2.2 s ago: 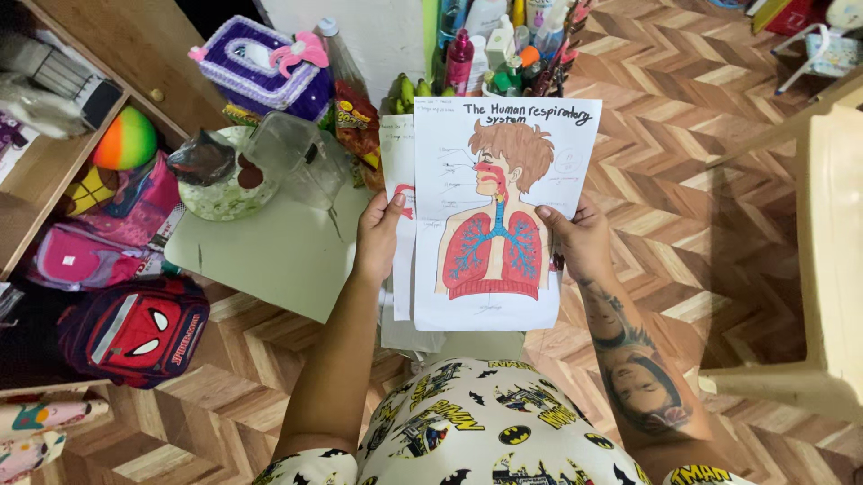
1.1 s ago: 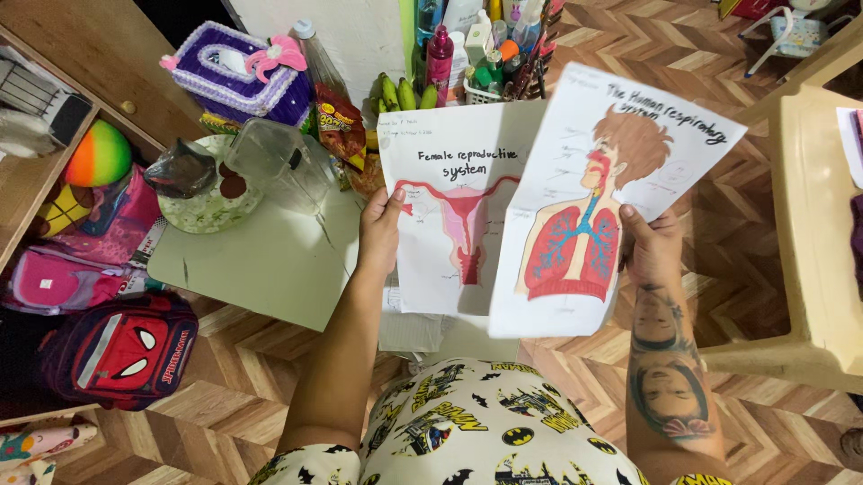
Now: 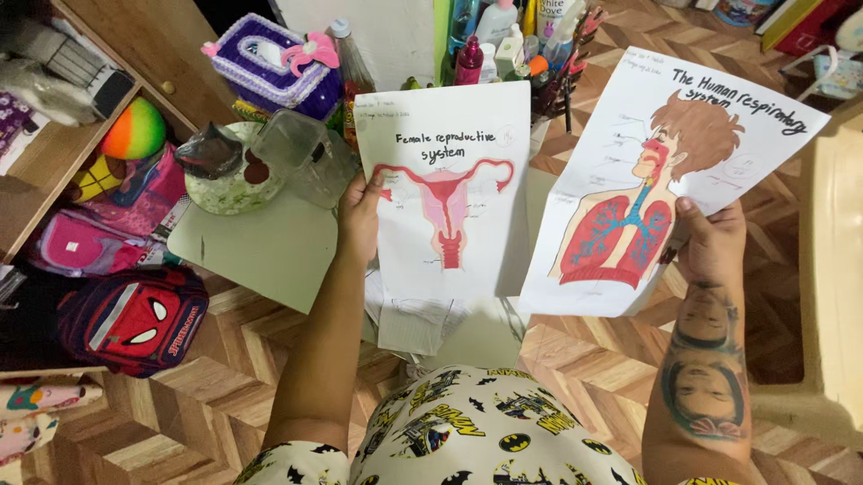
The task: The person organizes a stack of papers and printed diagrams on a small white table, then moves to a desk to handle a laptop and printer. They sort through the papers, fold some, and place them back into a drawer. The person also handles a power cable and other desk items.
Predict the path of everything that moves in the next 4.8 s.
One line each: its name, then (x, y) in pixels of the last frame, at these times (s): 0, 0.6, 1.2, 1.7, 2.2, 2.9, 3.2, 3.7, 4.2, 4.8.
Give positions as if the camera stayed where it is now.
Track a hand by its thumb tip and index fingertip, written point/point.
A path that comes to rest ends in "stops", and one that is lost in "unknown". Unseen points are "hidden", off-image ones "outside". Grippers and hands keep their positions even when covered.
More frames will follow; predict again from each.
respiratory system drawing: (654, 189) (503, 200) (309, 85) (280, 67) (266, 63) stops
reproductive system drawing: (448, 191) (428, 242) hidden hidden hidden hidden hidden hidden hidden hidden
narrow lined paper note: hidden hidden hidden hidden hidden (463, 265) (480, 245) (475, 249) (473, 267) (477, 258)
left hand: (381, 174)/(392, 166) (425, 192)/(431, 180) (266, 123)/(269, 116) (276, 114)/(224, 103) (398, 221)/(406, 205) (421, 276)/(411, 264) (429, 254)/(407, 227) (474, 273)/(467, 259) (468, 272)/(463, 270) (436, 218)/(426, 213)
right hand: (678, 199)/(692, 177) (555, 171)/(571, 162) (425, 82)/(429, 75) (353, 117)/(363, 100) (457, 279)/(468, 261) (468, 256)/(473, 269) (496, 244)/(494, 254) (470, 262)/(474, 253) (488, 273)/(485, 269) (551, 269)/(550, 265)

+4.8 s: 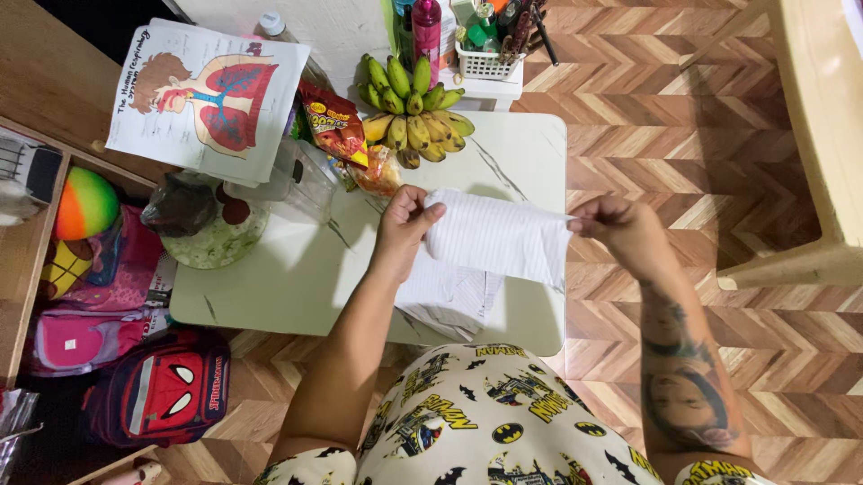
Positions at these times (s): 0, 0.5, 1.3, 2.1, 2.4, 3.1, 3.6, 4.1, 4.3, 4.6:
narrow lined paper note: (498, 237) (508, 196) (510, 253) (501, 225) (493, 222) (329, 117) (259, 125) (238, 110) stops
left hand: (444, 209)/(432, 207) (440, 221)/(440, 222) (490, 234)/(483, 210) (475, 177)/(478, 166) (459, 152)/(471, 142) (216, 85)/(218, 69) (261, 110)/(246, 80) (337, 154)/(339, 134) (412, 216)/(414, 199) (441, 244)/(427, 223)
right hand: (574, 226)/(572, 222) (594, 220)/(589, 218) (498, 206)/(504, 199) (519, 187)/(525, 197) (502, 209)/(509, 199) (417, 135)/(420, 131) (318, 117)/(338, 112) (474, 210)/(506, 205) (465, 251)/(502, 231) (481, 217)/(480, 230)

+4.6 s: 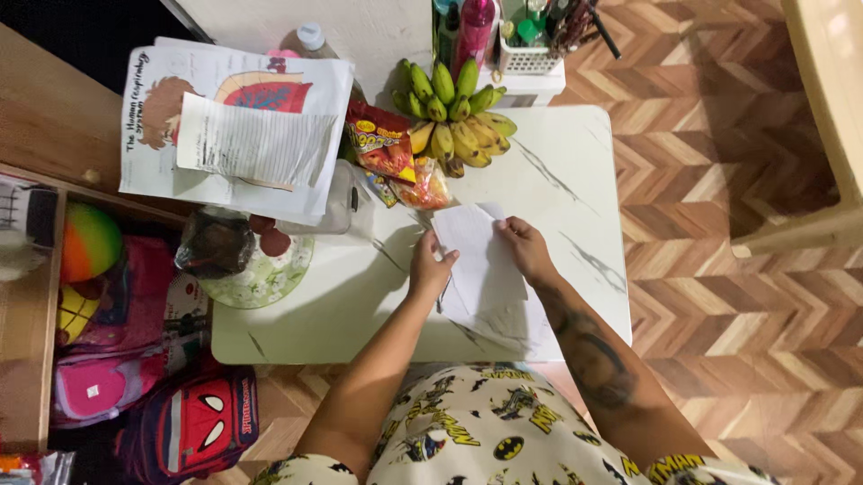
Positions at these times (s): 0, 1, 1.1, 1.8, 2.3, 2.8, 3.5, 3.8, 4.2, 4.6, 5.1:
lined sheet with red marks: (479, 256) (492, 200) (488, 210) (493, 214) (348, 151) (303, 132) (273, 125) (274, 127) (218, 109) (225, 112) (225, 112)
left hand: (457, 253)/(439, 231) (446, 219)/(434, 202) (427, 207)/(413, 192) (420, 174)/(416, 152) (222, 130)/(217, 121) (216, 129)/(205, 129) (217, 110)/(191, 76) (225, 110)/(184, 80) (276, 130)/(237, 88) (432, 229)/(435, 205) (467, 299)/(482, 286)
right hand: (499, 224)/(499, 237) (553, 174)/(552, 177) (568, 173)/(558, 157) (558, 132)/(540, 129) (396, 146)/(389, 125) (324, 92)/(349, 64) (251, 145)/(265, 84) (263, 141)/(281, 81) (377, 153)/(390, 109) (492, 300)/(487, 271) (518, 310)/(509, 287)

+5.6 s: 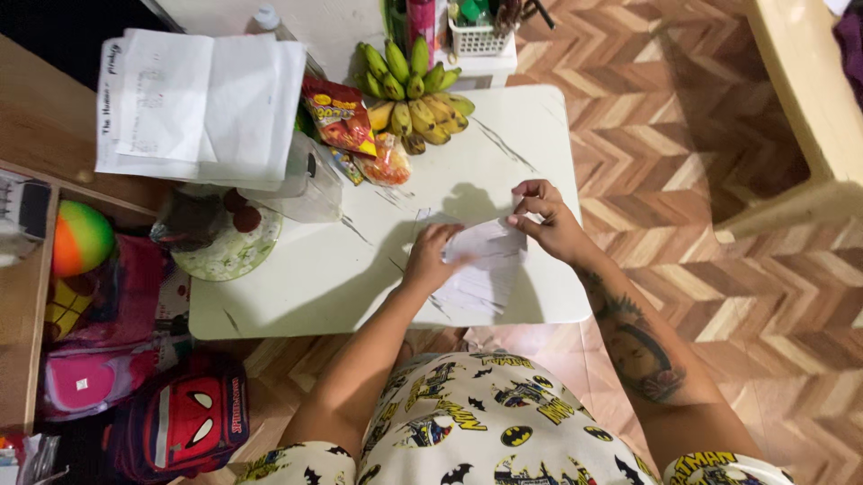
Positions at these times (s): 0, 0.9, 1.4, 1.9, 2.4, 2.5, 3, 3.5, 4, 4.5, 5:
creased handwritten lined sheet: (483, 247) (448, 201) (432, 196) (453, 198) (461, 184) (466, 188) (487, 194) (482, 197) (434, 182) (415, 186) (413, 181)
left hand: (467, 257)/(455, 228) (381, 192)/(369, 153) (356, 164)/(373, 153) (344, 140)/(349, 148) (370, 115)/(367, 133) (377, 111)/(375, 127) (412, 116)/(406, 130) (402, 120)/(399, 132) (363, 118)/(360, 131) (338, 124)/(337, 123) (398, 147)/(390, 133)
right hand: (511, 223)/(517, 221) (534, 136)/(526, 150) (524, 138)/(526, 149) (572, 163)/(565, 186) (571, 168)/(578, 162) (585, 166)/(587, 163) (605, 165)/(591, 164) (601, 151)/(595, 151) (531, 163)/(538, 142) (535, 169)/(527, 154) (454, 138)/(460, 134)

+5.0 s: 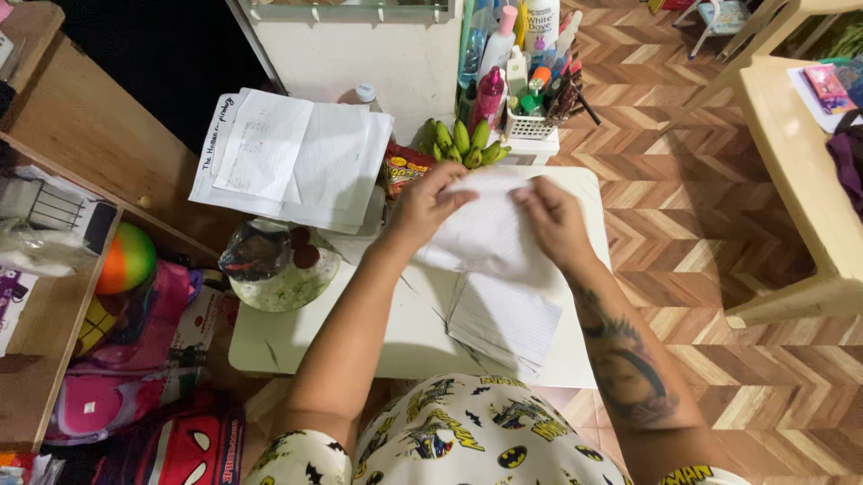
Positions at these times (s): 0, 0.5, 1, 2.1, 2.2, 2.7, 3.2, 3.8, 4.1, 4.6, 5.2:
creased handwritten lined sheet: (488, 226) (499, 208) (447, 206) (314, 168) (314, 168) (309, 160) stops
blank folded lined papers: (504, 323) (504, 323) (504, 323) (504, 323) (504, 323) (504, 323) (504, 323) (504, 323) (504, 323) (508, 311) (526, 293)
left hand: (473, 199)/(466, 187) (412, 189)/(409, 181) (381, 194)/(373, 180) (288, 160)/(271, 131) (297, 150)/(277, 123) (302, 154)/(276, 127) (300, 149)/(266, 126) (422, 202)/(406, 160) (481, 255)/(484, 231) (474, 327)/(477, 286) (496, 279)/(476, 249)
right hand: (518, 196)/(521, 193) (574, 169)/(560, 175) (526, 159)/(515, 162) (324, 102)/(342, 101) (329, 107)/(347, 109) (349, 113)/(358, 115) (328, 169)/(354, 126) (491, 235)/(501, 222) (515, 336)/(519, 303) (520, 341)/(514, 310) (565, 274)/(563, 278)

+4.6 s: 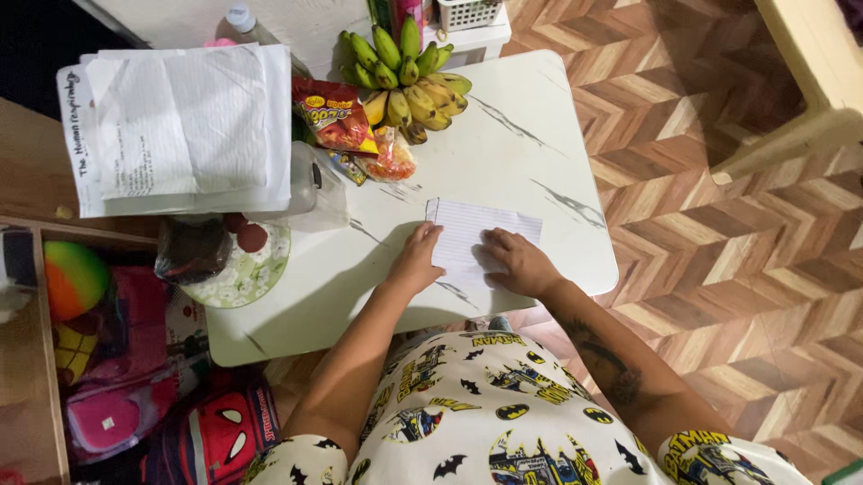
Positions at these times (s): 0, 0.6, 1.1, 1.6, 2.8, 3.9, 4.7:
blank folded lined papers: (479, 242) (492, 223) (514, 169) (512, 170) (384, 138) (634, 167) outside
left hand: (442, 272)/(438, 227) (453, 221)/(426, 189) (454, 223)/(444, 228) (445, 181)/(470, 138) (310, 160)/(297, 121) (631, 215)/(611, 141) outside
right hand: (491, 278)/(481, 247) (527, 204)/(525, 209) (588, 151)/(583, 150) (551, 138)/(566, 106) (580, 54)/(596, 22) (664, 197)/(672, 173) outside

